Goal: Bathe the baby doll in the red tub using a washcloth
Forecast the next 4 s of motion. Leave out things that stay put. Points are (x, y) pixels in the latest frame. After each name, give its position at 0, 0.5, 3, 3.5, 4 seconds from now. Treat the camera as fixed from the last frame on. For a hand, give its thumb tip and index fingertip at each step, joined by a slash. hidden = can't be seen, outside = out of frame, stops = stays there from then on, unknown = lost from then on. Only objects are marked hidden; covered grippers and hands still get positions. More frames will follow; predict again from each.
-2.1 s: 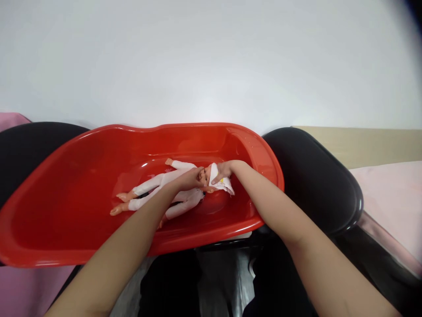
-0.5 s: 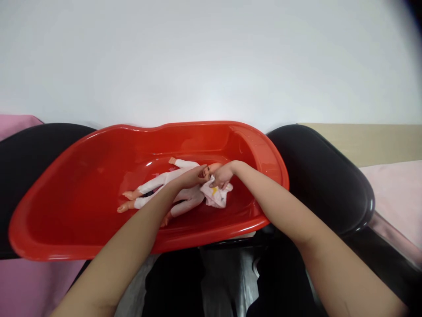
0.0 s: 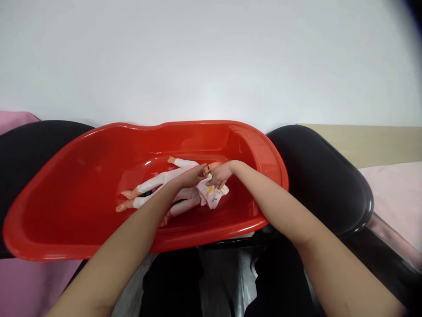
white patterned washcloth: (212, 193) (210, 193) hidden hidden (193, 162)
right hand: (207, 185)/(211, 183) (205, 192)/(206, 189) (216, 187)/(208, 170) (216, 187)/(208, 169) (217, 186)/(211, 170)

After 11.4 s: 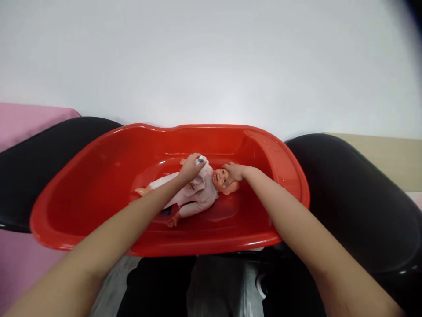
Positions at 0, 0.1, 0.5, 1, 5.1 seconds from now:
white patterned washcloth: (200, 167) (199, 167) (196, 166) (211, 168) outside
right hand: (223, 191)/(222, 174) (222, 192)/(221, 174) (220, 192)/(221, 174) (220, 192)/(221, 175) outside

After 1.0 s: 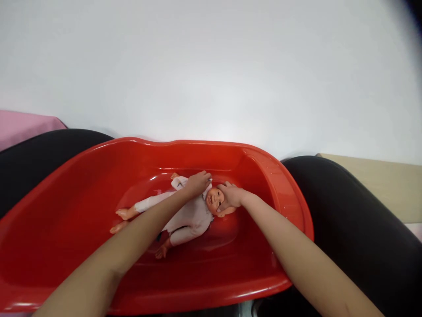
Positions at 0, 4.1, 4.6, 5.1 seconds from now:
white patterned washcloth: (206, 185) outside outside outside
baby doll with white body: (187, 212) (179, 219) stops
left hand: (209, 180)/(208, 181) outside outside outside
right hand: (217, 214)/(217, 193) outside outside outside

